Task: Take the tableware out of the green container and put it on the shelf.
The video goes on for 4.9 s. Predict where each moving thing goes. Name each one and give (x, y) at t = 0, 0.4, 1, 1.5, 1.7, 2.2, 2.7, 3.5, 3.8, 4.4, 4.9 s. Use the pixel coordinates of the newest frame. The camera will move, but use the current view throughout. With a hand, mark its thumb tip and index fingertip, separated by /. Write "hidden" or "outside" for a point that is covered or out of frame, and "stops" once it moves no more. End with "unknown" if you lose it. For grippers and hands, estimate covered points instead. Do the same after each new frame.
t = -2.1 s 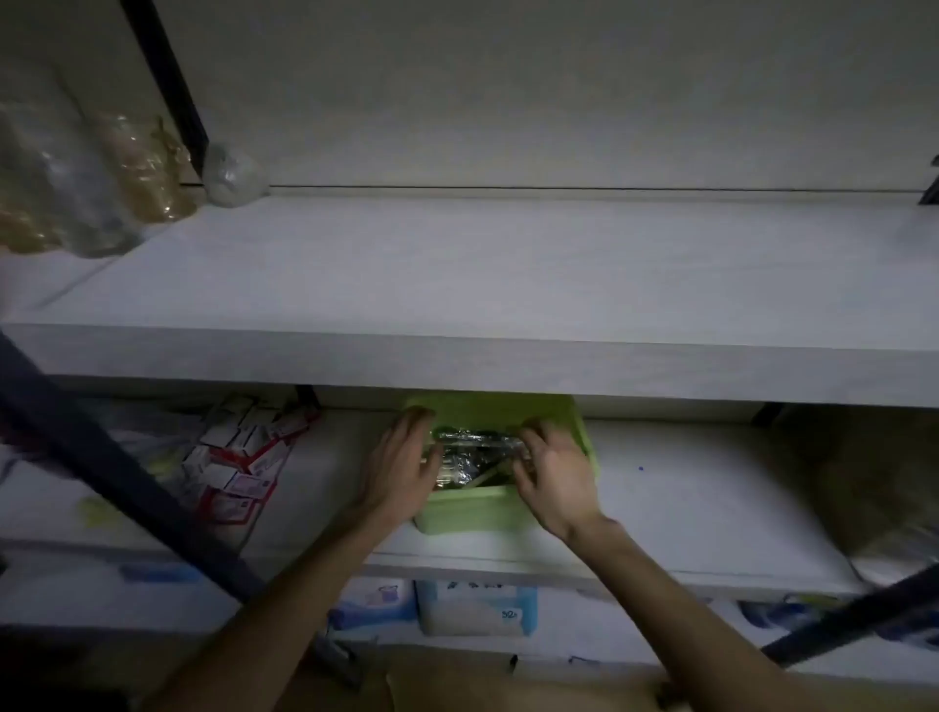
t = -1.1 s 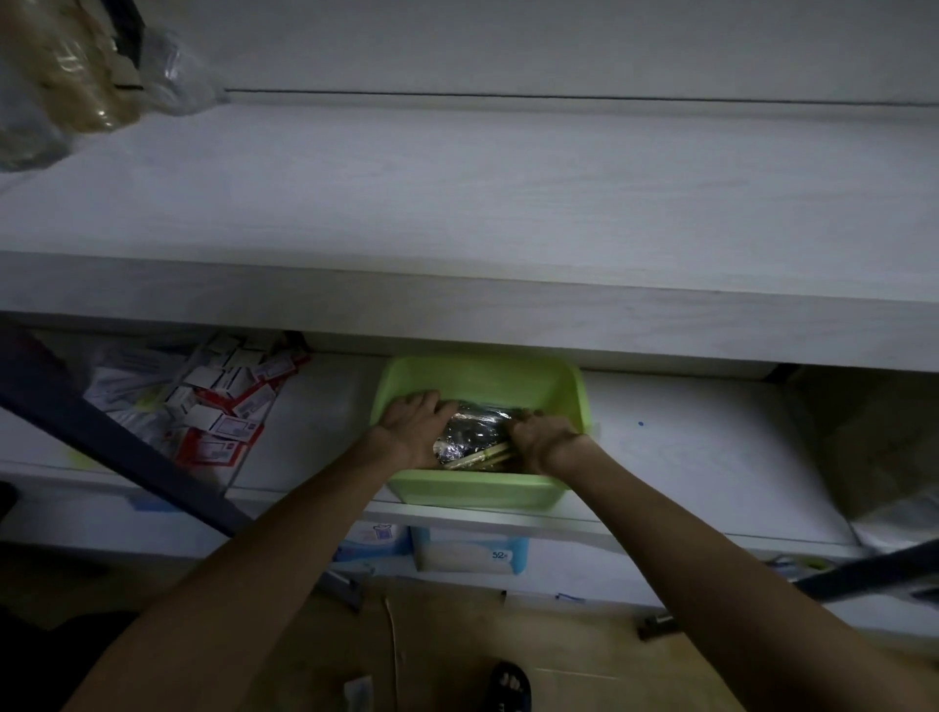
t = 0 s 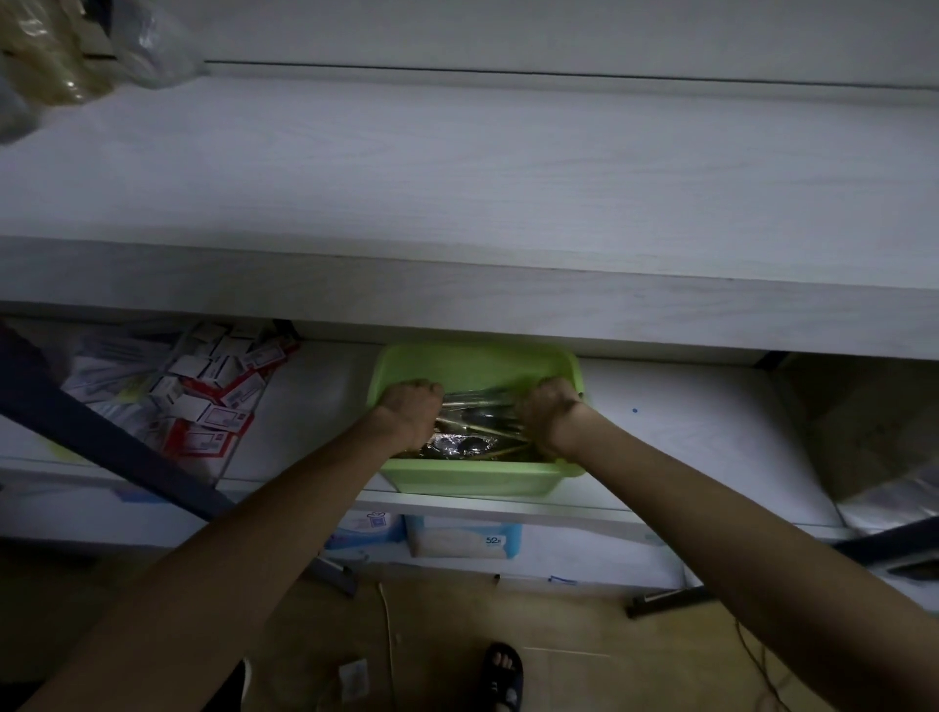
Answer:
bunch of wrapped metal spoons: hidden hidden (455, 406) (450, 391) (450, 378) (429, 353) (416, 362) (498, 418) (687, 483) outside outside
bunch of wrapped chopsticks and spoons: hidden hidden (498, 420) (491, 416) (491, 404) (515, 404) (537, 393) (667, 413) outside hidden outside
left hand: (413, 420)/(429, 396) (432, 430)/(438, 391) (446, 431)/(441, 400) (424, 391)/(431, 375) (423, 382)/(427, 361) (397, 380)/(387, 369) (395, 404)/(385, 398) (476, 478)/(470, 482) (638, 552)/(638, 556) outside outside
right hand: (533, 419)/(531, 413) (495, 453)/(485, 433) (496, 439)/(497, 429) (499, 429)/(502, 423) (506, 409)/(505, 400) (546, 412)/(551, 403) (569, 439)/(577, 444) (690, 478)/(688, 493) outside outside outside

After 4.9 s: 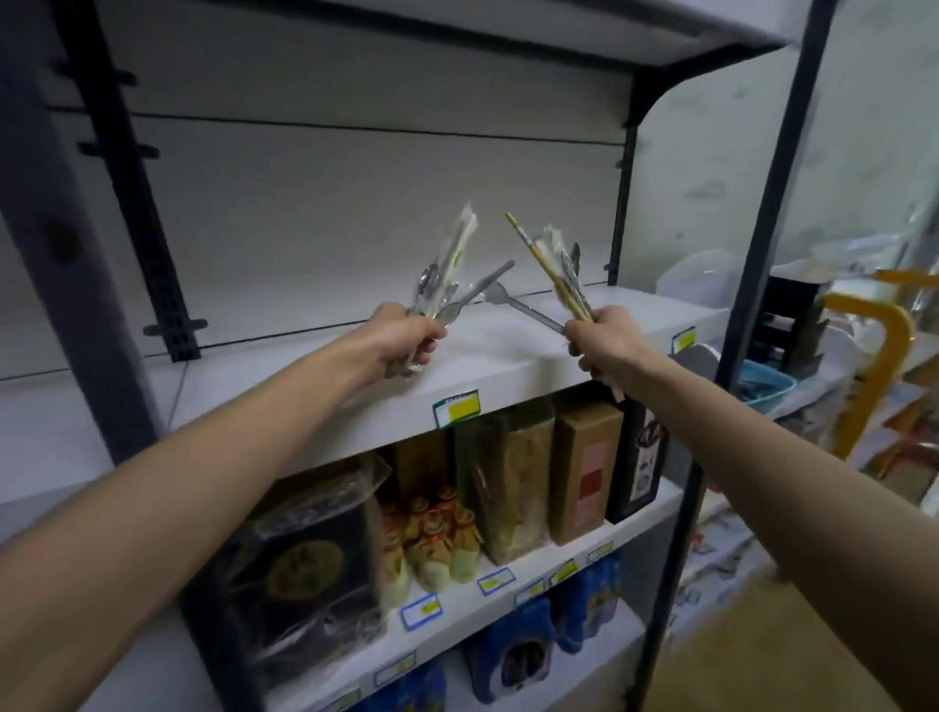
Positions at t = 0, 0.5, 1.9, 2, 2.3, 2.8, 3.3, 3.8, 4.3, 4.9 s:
bunch of wrapped metal spoons: (440, 286) (488, 292) (569, 304) (569, 303) (554, 308) (550, 310) (569, 305) (532, 310) (516, 312) (527, 313)
bunch of wrapped chopsticks and spoons: (560, 282) (577, 265) (598, 302) (602, 303) (600, 308) (581, 311) (575, 316) (567, 318) (564, 312) (563, 292)
left hand: (441, 332)/(435, 336) (484, 327)/(476, 332) (585, 311)/(554, 305) (583, 311)/(554, 305) (558, 310)/(536, 300) (566, 297)/(521, 289) (586, 308)/(552, 310) (525, 319)/(515, 309) (517, 316)/(491, 317) (538, 304)/(501, 315)
right hand: (570, 327)/(569, 338) (596, 295)/(594, 302) (609, 300)/(607, 303) (611, 299)/(622, 302) (602, 292)/(604, 299) (589, 299)/(584, 296) (585, 299)/(588, 303) (552, 307)/(576, 305) (558, 314)/(567, 309) (562, 290)/(562, 307)

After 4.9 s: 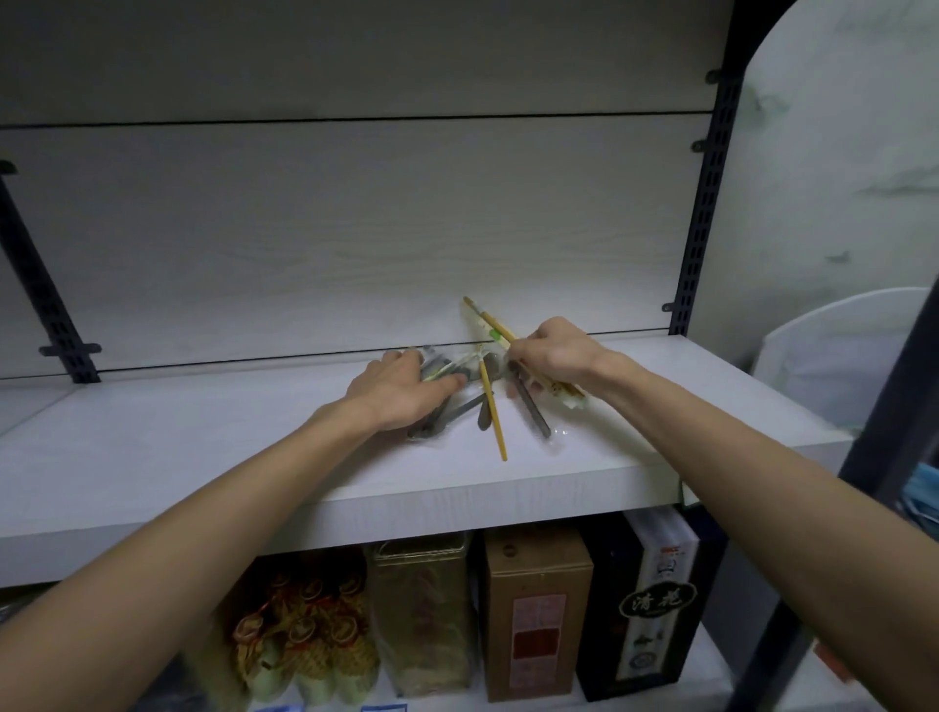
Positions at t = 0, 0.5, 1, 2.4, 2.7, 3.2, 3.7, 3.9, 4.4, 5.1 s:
bunch of wrapped metal spoons: (445, 388) (444, 391) (445, 393) (423, 404) (428, 395) (444, 393) (398, 397) (383, 397) (403, 402) (414, 400)
bunch of wrapped chopsticks and spoons: (525, 357) (592, 362) (632, 372) (585, 369) (604, 395) (591, 402) (597, 380) stops
left hand: (466, 376)/(427, 379) (523, 400)/(487, 379) (494, 379)/(464, 392) (432, 366)/(423, 376) (542, 358)/(521, 369) (466, 390)/(425, 385) (402, 418)/(380, 393) (370, 409)/(361, 400) (384, 383)/(374, 366) (433, 399)/(413, 355)
right hand: (512, 358)/(516, 381) (586, 370)/(585, 382) (630, 383)/(636, 379) (568, 369)/(580, 376) (574, 349)/(582, 361) (559, 380)/(560, 374) (463, 362)/(444, 360) (453, 360)/(438, 354) (463, 374)/(463, 374) (543, 299)/(539, 301)

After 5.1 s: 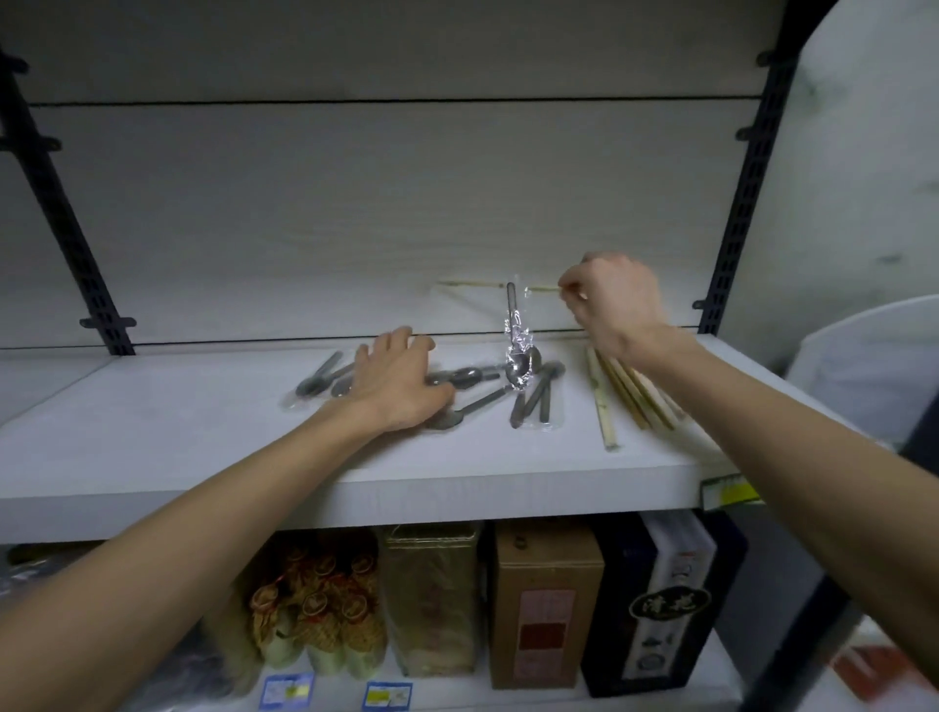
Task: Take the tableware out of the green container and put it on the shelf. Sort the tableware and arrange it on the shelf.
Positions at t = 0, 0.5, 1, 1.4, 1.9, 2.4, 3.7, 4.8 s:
bunch of wrapped metal spoons: (433, 388) (430, 385) (436, 370) (392, 378) (354, 368) (354, 368) hidden hidden
bunch of wrapped chopsticks and spoons: (634, 389) (628, 378) (617, 367) (630, 385) (630, 385) hidden hidden hidden
left hand: (451, 387)/(434, 342) (550, 391)/(544, 376) (470, 383)/(411, 353) (389, 394)/(332, 364) (182, 420)/(158, 371) outside outside outside
right hand: (569, 290)/(564, 293) (631, 380)/(627, 373) (594, 391)/(593, 394) (412, 374)/(435, 371) (291, 416)/(327, 376) outside outside outside

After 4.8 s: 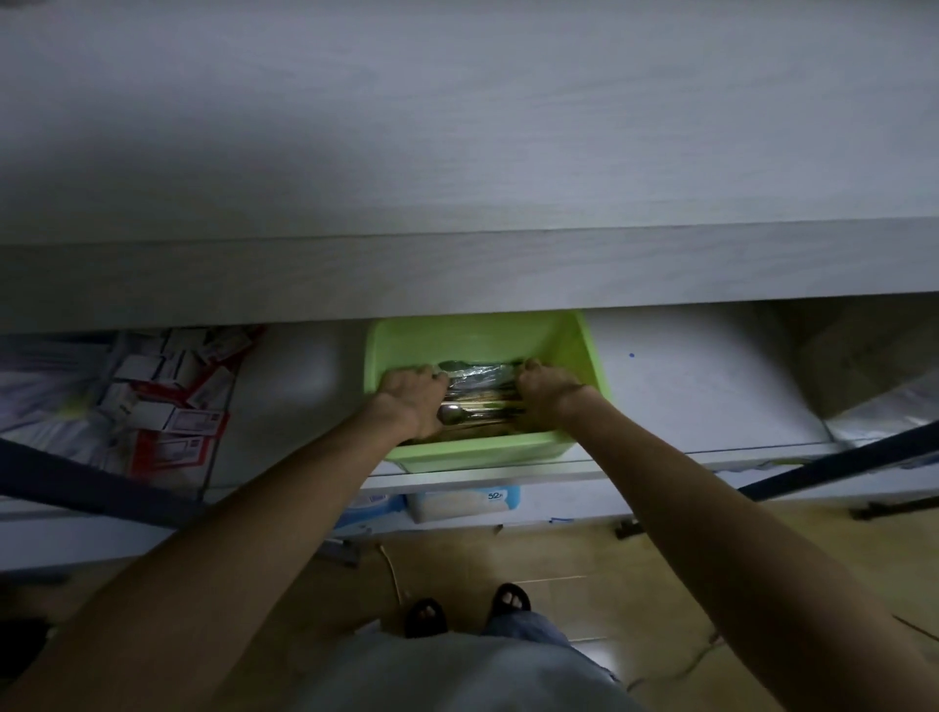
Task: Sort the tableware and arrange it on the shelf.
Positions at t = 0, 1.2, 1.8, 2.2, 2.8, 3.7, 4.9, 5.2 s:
thick bunch of chopsticks and spoons: hidden (452, 381) (461, 383) (461, 385) (458, 379) (462, 356) (622, 441) outside
thin bunch of chopsticks and spoons: hidden (504, 395) (503, 397) (502, 402) (489, 402) (498, 408) (834, 471) outside
left hand: (446, 417)/(439, 380) (423, 382)/(429, 368) (447, 416)/(437, 389) (430, 408)/(441, 385) (435, 407)/(431, 387) (437, 392)/(418, 382) (555, 521)/(557, 546) outside
right hand: (508, 411)/(521, 376) (520, 407)/(520, 397) (511, 413)/(518, 409) (514, 418)/(518, 414) (508, 413)/(525, 393) (533, 402)/(547, 389) (828, 524)/(811, 552) outside

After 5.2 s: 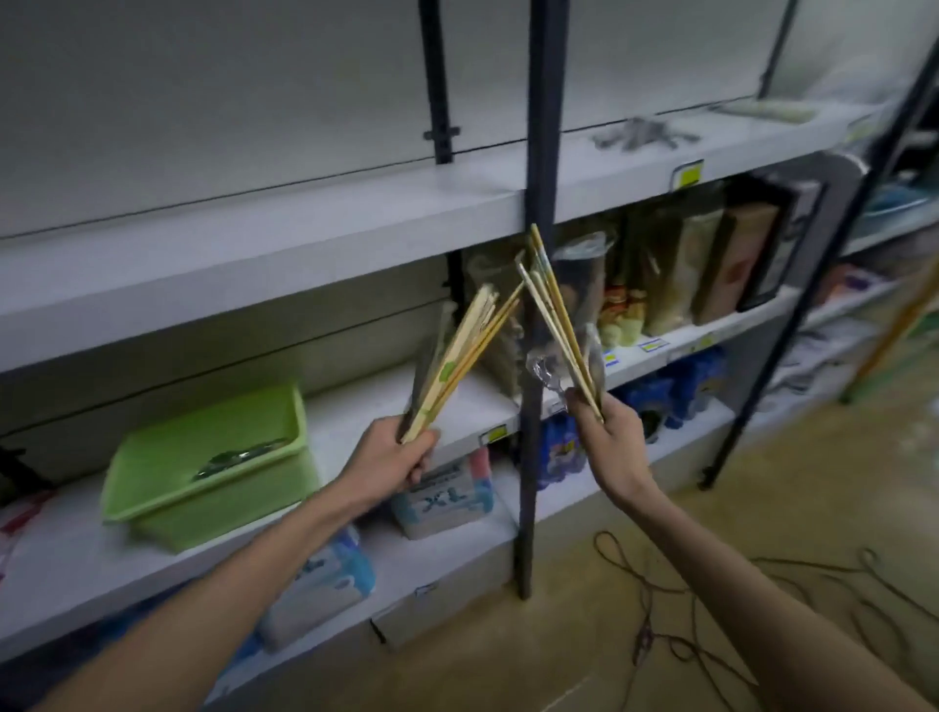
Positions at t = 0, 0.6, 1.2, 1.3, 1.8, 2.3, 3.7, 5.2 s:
thick bunch of chopsticks and spoons: (452, 360) (680, 117) (680, 65) (687, 65) (725, 62) (733, 82) (669, 63) (696, 105)
thin bunch of chopsticks and spoons: (565, 335) (804, 98) (810, 62) (805, 65) (798, 59) (822, 70) stops
left hand: (435, 435)/(423, 454) (676, 166)/(663, 178) (688, 106)/(679, 112) (696, 102)/(687, 108) (731, 88)/(729, 90) (737, 107)/(734, 110) (670, 94)/(669, 97) (710, 106)/(702, 117)
right hand: (571, 392)/(582, 427) (780, 160)/(772, 204) (788, 110)/(779, 126) (789, 108)/(781, 122) (782, 87)/(785, 94) (783, 90)/(787, 109) (701, 98)/(706, 117) (742, 77)/(747, 81)

